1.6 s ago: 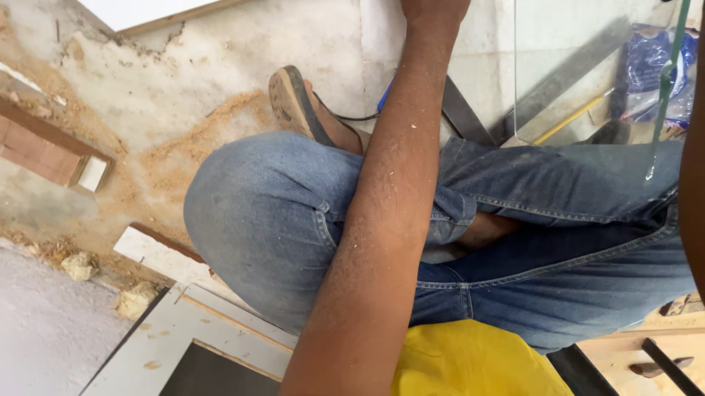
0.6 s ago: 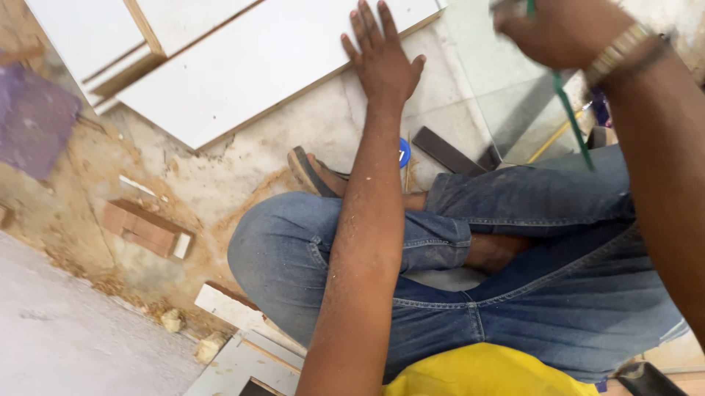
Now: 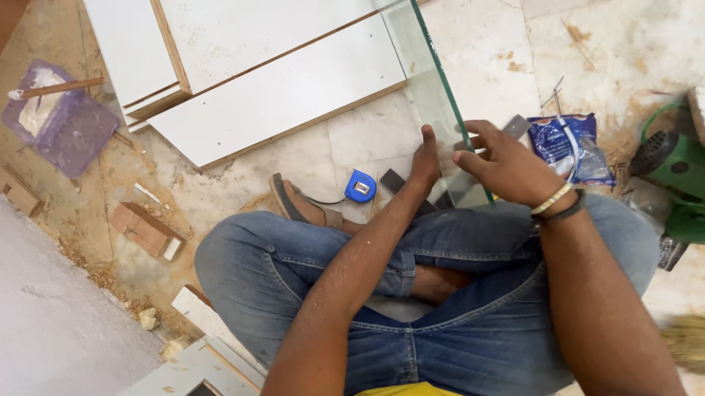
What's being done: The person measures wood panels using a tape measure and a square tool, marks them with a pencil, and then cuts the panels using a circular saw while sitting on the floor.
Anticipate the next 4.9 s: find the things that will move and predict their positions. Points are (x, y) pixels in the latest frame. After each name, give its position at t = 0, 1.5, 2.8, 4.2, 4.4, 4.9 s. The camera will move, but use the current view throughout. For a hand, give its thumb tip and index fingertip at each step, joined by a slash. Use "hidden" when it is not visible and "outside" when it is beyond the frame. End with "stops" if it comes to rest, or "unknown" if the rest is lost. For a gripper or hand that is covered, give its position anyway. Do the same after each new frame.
rectangular glass pane: (435, 93) (446, 57) outside outside stops
white angled plywood panel with groove: (281, 93) (281, 93) (281, 93) (281, 93) (281, 93) (240, 81)
left hand: (425, 128)/(444, 141) (428, 97)/(443, 127) (457, 92)/(463, 104) (436, 139)/(422, 139) (415, 133)/(396, 139) (316, 121)/(283, 69)
right hand: (456, 157)/(465, 127) (469, 167)/(472, 83) (530, 92)/(511, 104) outside (411, 89)/(421, 58) (386, 148)/(388, 92)

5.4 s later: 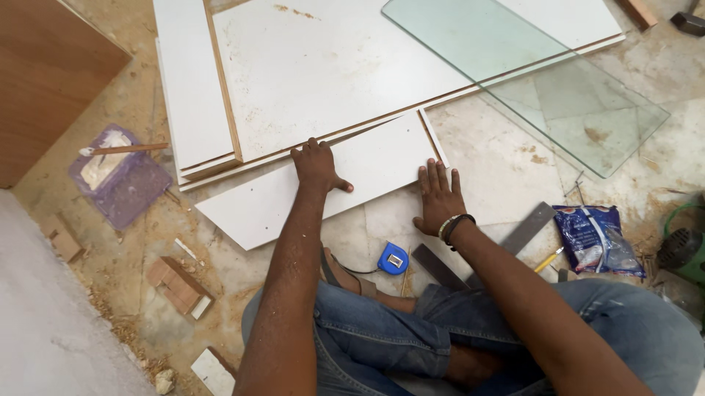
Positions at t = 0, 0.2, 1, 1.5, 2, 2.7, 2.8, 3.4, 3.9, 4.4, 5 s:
white angled plywood panel with groove: (328, 178) (334, 190) (339, 211) (337, 222) (346, 219) (361, 197) (374, 187) (410, 182) (430, 209) (333, 336) (293, 303)
left hand: (352, 193)/(317, 152) (353, 199)/(317, 159) (367, 209)/(348, 191) (387, 223)/(368, 201) (390, 218)/(373, 195) (387, 203)/(374, 176) (388, 197)/(374, 168) (401, 209)/(407, 175) (398, 202)/(391, 211) (293, 290)/(348, 276) (305, 322)/(322, 289)
right hand: (417, 220)/(425, 167) (417, 224)/(426, 171) (471, 151)/(465, 144) (503, 153)/(469, 170) (494, 131)/(476, 140) (557, 140)/(502, 130) (549, 132)/(511, 129) (602, 140)/(522, 133) (524, 183)/(507, 138) outside (360, 257)/(358, 240)

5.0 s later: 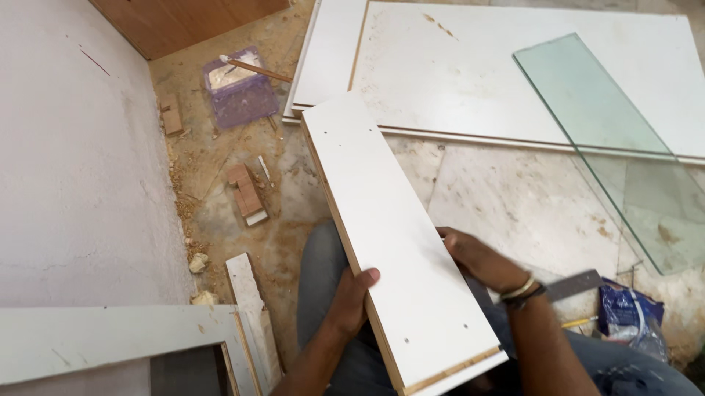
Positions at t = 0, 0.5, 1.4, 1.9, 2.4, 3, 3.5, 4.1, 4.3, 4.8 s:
white angled plywood panel with groove: (391, 236) (377, 125) (321, 37) (373, 39) stops
blue and white tape measure: (442, 258) (442, 258) (442, 258) (459, 244) (539, 228) (588, 234) (601, 263) hidden hidden hidden
left hand: (371, 268)/(383, 255) (337, 162)/(382, 161) (265, 100)/(297, 105) (410, 196)/(392, 187) (427, 221)/(388, 208) (556, 279)/(490, 231) (585, 297)/(501, 237) outside/(435, 307) outside/(451, 329) outside/(450, 360)
right hand: (441, 237)/(431, 228) (421, 147)/(427, 135) (471, 201)/(464, 196) (452, 255)/(448, 225) (516, 220)/(528, 209) (564, 214)/(575, 201) (598, 226)/(582, 228) (653, 197)/(683, 182) (662, 167)/(681, 129) (620, 137)/(613, 123)

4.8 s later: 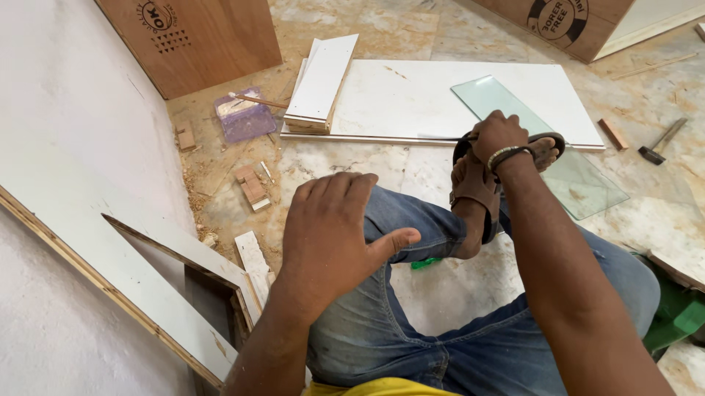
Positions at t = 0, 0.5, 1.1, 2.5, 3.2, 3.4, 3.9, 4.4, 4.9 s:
blue and white tape measure: hidden hidden hidden hidden (507, 211) (499, 212) (522, 268) (481, 273) (446, 210)
left hand: (417, 238)/(369, 178) (408, 237)/(364, 178) (395, 238)/(356, 184) (355, 274)/(334, 209) (392, 228)/(362, 197) (388, 225)/(365, 200) (444, 309)/(439, 262) (468, 305)/(471, 283) (433, 240)/(432, 217)
right hand: (479, 139)/(475, 133) (477, 169)/(482, 159) (496, 190)/(492, 188) (453, 227)/(459, 228) (487, 207)/(489, 209) (489, 191)/(486, 195) (488, 265)/(482, 259) outside outside

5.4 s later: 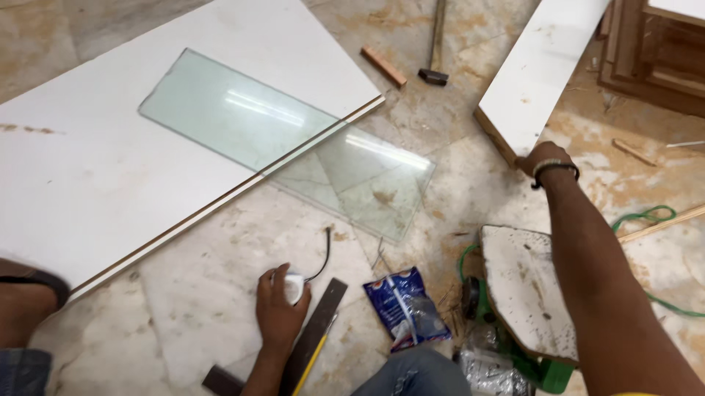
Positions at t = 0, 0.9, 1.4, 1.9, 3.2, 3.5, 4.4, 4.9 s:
blue and white tape measure: (292, 288) (298, 313) (330, 362) stops
white angled plywood panel with screw holes: (540, 72) (489, 82) (393, 173) (360, 200) (279, 262) (262, 270) (198, 345) (190, 346)
left hand: (306, 283)/(286, 262) (323, 322)/(296, 281) (297, 319)/(279, 290) (361, 212)/(360, 208) outside outside outside/(177, 381) (281, 322)/(269, 311)
right hand: (514, 156)/(537, 161) (507, 104)/(490, 113) (404, 212)/(385, 196) (376, 241)/(350, 237) (348, 348)/(323, 326) (309, 318)/(286, 289) (331, 274)/(334, 269) (319, 288)/(322, 275)

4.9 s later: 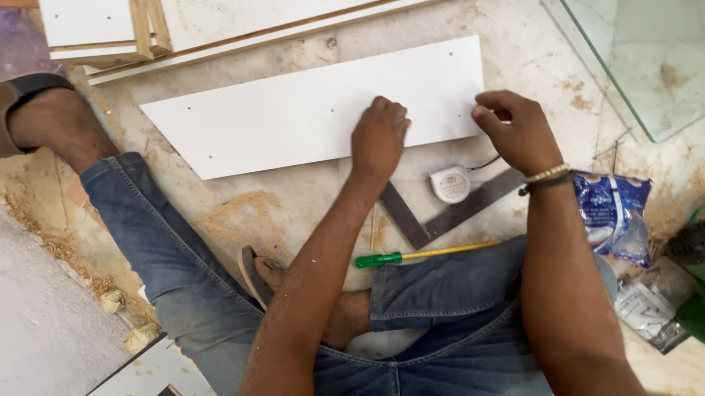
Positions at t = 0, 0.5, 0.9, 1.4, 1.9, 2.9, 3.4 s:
blue and white tape measure: (449, 184) (449, 184) (449, 184) (449, 184) (449, 184) (437, 177) (401, 188)
white angled plywood panel with screw holes: (325, 110) (325, 110) (325, 110) (323, 100) (324, 106) (327, 91) (327, 91)
left hand: (412, 124)/(404, 108) (420, 166)/(415, 165) (424, 155)/(398, 97) (439, 187)/(411, 130) (440, 198)/(412, 138) (430, 193)/(411, 148) (412, 207)/(402, 176)
right hand: (475, 108)/(479, 96) (461, 109)/(467, 97) (462, 103)/(471, 92) (470, 95)/(487, 76) (449, 68)/(474, 34) (432, 175)/(434, 136) (377, 177)/(389, 175)

